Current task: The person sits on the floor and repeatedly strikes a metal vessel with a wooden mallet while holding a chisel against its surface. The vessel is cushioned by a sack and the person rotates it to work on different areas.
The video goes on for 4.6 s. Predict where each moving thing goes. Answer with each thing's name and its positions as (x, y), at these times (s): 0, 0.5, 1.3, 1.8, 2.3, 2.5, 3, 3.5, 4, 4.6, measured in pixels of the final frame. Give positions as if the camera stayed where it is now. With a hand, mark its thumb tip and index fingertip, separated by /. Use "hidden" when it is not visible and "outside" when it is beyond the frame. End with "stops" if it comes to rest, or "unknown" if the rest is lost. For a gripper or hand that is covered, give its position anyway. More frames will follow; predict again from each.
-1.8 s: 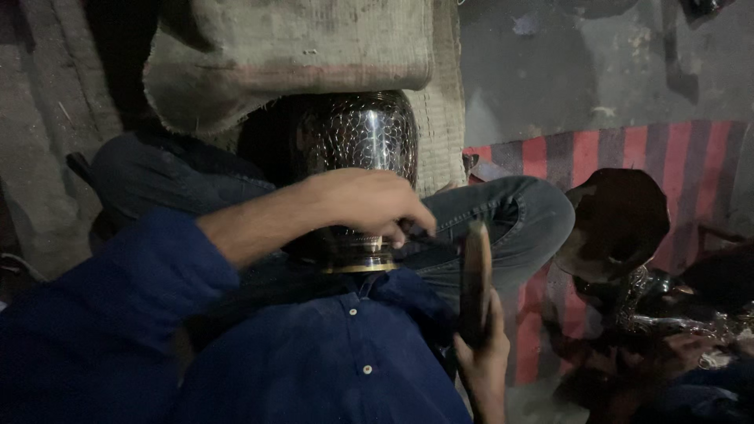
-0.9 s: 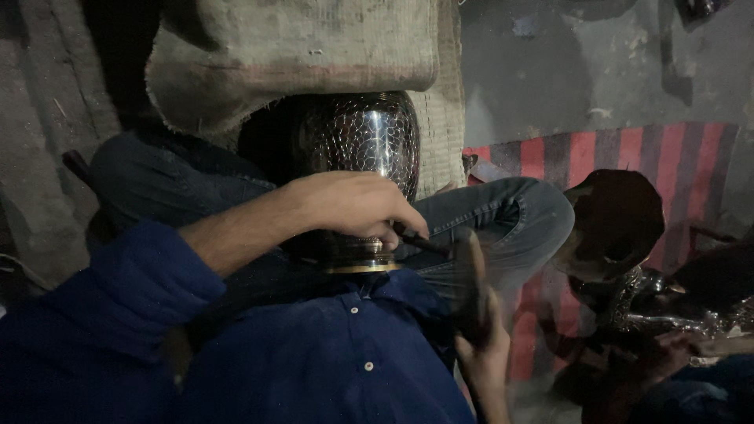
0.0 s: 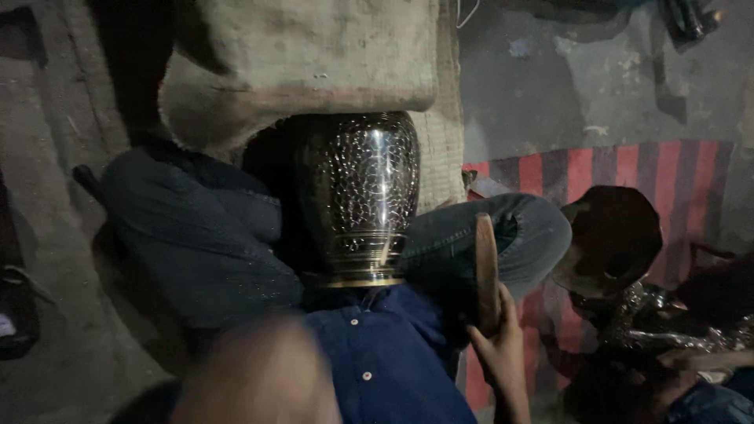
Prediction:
flat wooden mallet: (487, 280) (488, 274) (480, 280) (498, 250) (503, 284) (461, 301) (483, 292) (517, 248) (503, 275) (488, 295)
small dark metal chisel: hidden hidden (382, 198) (404, 216) (422, 237) (422, 247) (424, 233) (414, 221) (418, 237) (422, 235)
left hand: (325, 320)/(340, 281) (282, 317)/(300, 285) (387, 224)/(382, 200) (400, 239)/(407, 201) (406, 253)/(434, 227) (402, 261)/(431, 245) (403, 251)/(432, 225) (402, 239)/(419, 207) (405, 253)/(431, 230) (406, 251)/(434, 226)
right hand: (468, 326)/(497, 280) (469, 319)/(496, 276) (453, 319)/(480, 280) (484, 298)/(516, 245) (470, 326)/(512, 280) (449, 343)/(488, 308) (448, 329)/(487, 295) (497, 308)/(519, 248) (488, 328)/(514, 270) (457, 338)/(501, 298)

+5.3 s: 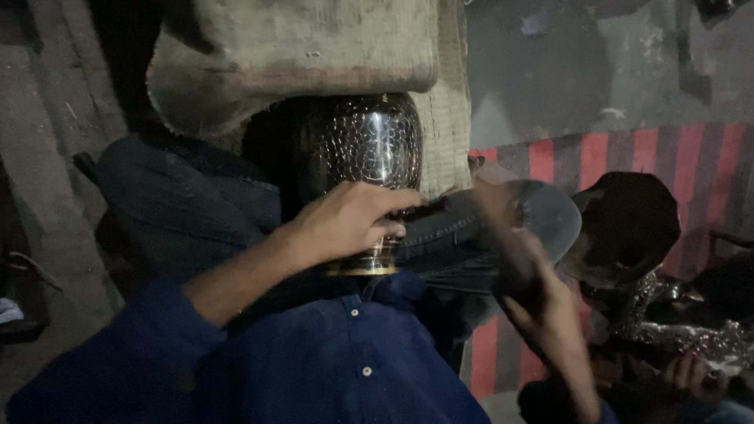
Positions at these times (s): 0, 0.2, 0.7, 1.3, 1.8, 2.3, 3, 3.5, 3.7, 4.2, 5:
flat wooden mallet: (509, 245) (496, 235) (516, 280) (493, 280) (513, 250) (494, 239) (485, 294) (544, 271) (549, 245) (523, 223) (522, 264)
small dark metal chisel: (417, 212) (407, 205) (426, 236) (424, 224) (420, 216) (398, 206) (418, 246) (422, 222) (412, 213) (394, 211) (393, 186)
left hand: (403, 234)/(423, 204) (401, 227)/(409, 197) (409, 248)/(439, 230) (407, 241)/(437, 215) (406, 235)/(433, 208) (398, 230)/(405, 195) (396, 256)/(430, 245) (399, 239)/(430, 213) (402, 234)/(427, 199) (395, 230)/(405, 195) (395, 210)/(405, 171)
right hand: (498, 289)/(534, 233) (514, 286)/(540, 226) (485, 320)/(528, 273) (475, 327)/(515, 280) (497, 299)/(530, 250) (540, 254)/(535, 232) (475, 335)/(508, 286) (491, 305)/(542, 267) (509, 289)/(547, 242) (523, 270)/(542, 218) (486, 308)/(529, 263)

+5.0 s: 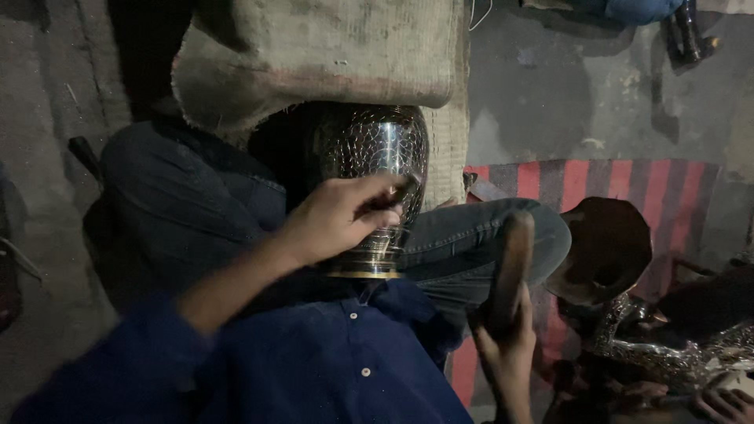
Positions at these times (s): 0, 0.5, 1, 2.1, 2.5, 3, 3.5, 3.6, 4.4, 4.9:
flat wooden mallet: (510, 278) (460, 217) (488, 207) (499, 196) (494, 200) (491, 197) (564, 206) (522, 222) (492, 200) (470, 177)
small dark metal chisel: (397, 194) (380, 206) (388, 203) (407, 200) (376, 206) (383, 201) (417, 206) (417, 206) (360, 213) (364, 207)
left hand: (397, 217)/(409, 180) (392, 224)/(377, 191) (404, 222)/(399, 196) (406, 222)/(408, 190) (386, 223)/(371, 192) (395, 224)/(389, 188) (410, 228)/(432, 191) (403, 231)/(420, 203) (382, 223)/(374, 205) (383, 223)/(369, 199)
right hand: (474, 319)/(516, 277) (513, 249)/(492, 199) (540, 249)/(528, 193) (519, 236)/(528, 183) (539, 233)/(531, 173) (535, 219)/(529, 155) (522, 263)/(559, 205) (516, 265)/(543, 210) (556, 219)/(528, 176) (538, 203)/(512, 146)

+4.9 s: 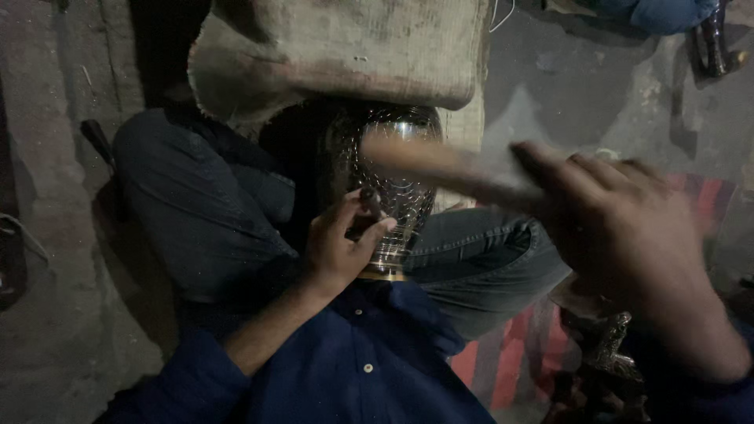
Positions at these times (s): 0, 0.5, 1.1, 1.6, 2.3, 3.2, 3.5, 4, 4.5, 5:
flat wooden mallet: (483, 183) (505, 217) (543, 201) (479, 204) (448, 340) (435, 329) stops
small dark metal chisel: (372, 206) (409, 203) (414, 202) (365, 203) (151, 129) (185, 138) (185, 139) (185, 137) (219, 161) (287, 197)
left hand: (391, 224)/(378, 199) (403, 227)/(416, 186) (402, 226)/(417, 187) (382, 215)/(370, 201) (207, 127)/(165, 103) (228, 135)/(190, 100) (228, 136)/(190, 103) (224, 141)/(193, 111) (260, 162)/(227, 131) (314, 175)/(297, 160)
right hand: (552, 213)/(528, 153) (525, 264)/(535, 207) (525, 257)/(546, 207) (546, 237)/(526, 184) (427, 341)/(427, 304) (426, 317)/(408, 282) (435, 312)/(417, 276) (412, 347)/(384, 320) (408, 281)/(376, 245) (385, 285)/(344, 253)

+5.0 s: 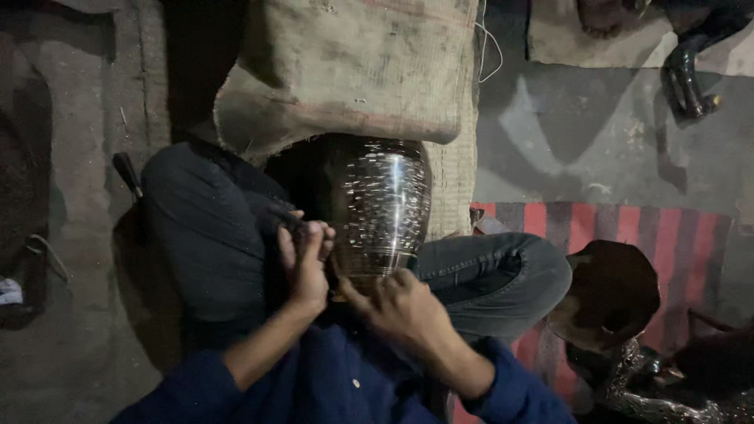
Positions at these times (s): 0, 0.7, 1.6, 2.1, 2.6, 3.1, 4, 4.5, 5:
engraved black metal vase: (377, 214) (373, 209) (389, 201) (373, 210) (380, 213) stops
flat wooden mallet: (419, 327) (419, 327) (419, 327) (419, 327) (419, 327) (419, 327) (439, 351) (497, 296) (477, 214)
small dark metal chisel: (292, 223) (247, 199) (314, 213) (335, 261) (326, 242) (300, 202) (346, 200) (385, 220) (394, 222)
left hand: (318, 203)/(303, 189) (269, 180)/(261, 160) (332, 209)/(342, 204) (344, 262)/(350, 250) (341, 240)/(348, 238) (319, 196)/(329, 189) (361, 234)/(361, 203) (395, 241)/(399, 203) (398, 242)/(397, 207)
right hand: (384, 311)/(345, 279) (335, 301)/(331, 291) (349, 280)/(337, 239) (380, 308)/(362, 288) (351, 287)/(352, 279) (342, 288)/(328, 270) (435, 374)/(459, 341) (486, 343)/(509, 300) (554, 282)/(529, 208)

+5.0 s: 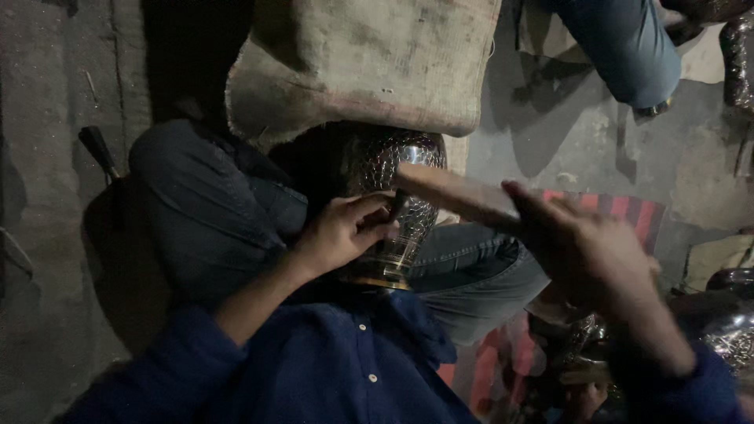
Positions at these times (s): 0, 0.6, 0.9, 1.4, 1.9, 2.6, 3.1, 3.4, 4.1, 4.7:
flat wooden mallet: (483, 206) (506, 186) (510, 229) (495, 296) (483, 283) (509, 226) (460, 183) (431, 165) (494, 155) (443, 172)
small dark metal chisel: (395, 210) (390, 209) (412, 214) (418, 244) (410, 225) (398, 219) (357, 214) (352, 213) (382, 207) (363, 214)
left hand: (398, 230)/(398, 195) (399, 230)/(394, 201) (404, 239)/(418, 204) (398, 252)/(432, 235) (400, 246)/(423, 215) (392, 239)/(408, 205) (374, 231)/(365, 212) (371, 232)/(361, 218) (391, 229)/(388, 199) (383, 233)/(369, 222)
right hand: (541, 268)/(521, 198) (530, 240)/(525, 189) (527, 271)/(533, 219) (497, 324)/(535, 291) (482, 317)/(507, 275) (541, 245)/(543, 219) (540, 241)/(506, 172) (503, 192)/(454, 142) (522, 202)/(493, 147) (501, 207)/(467, 139)

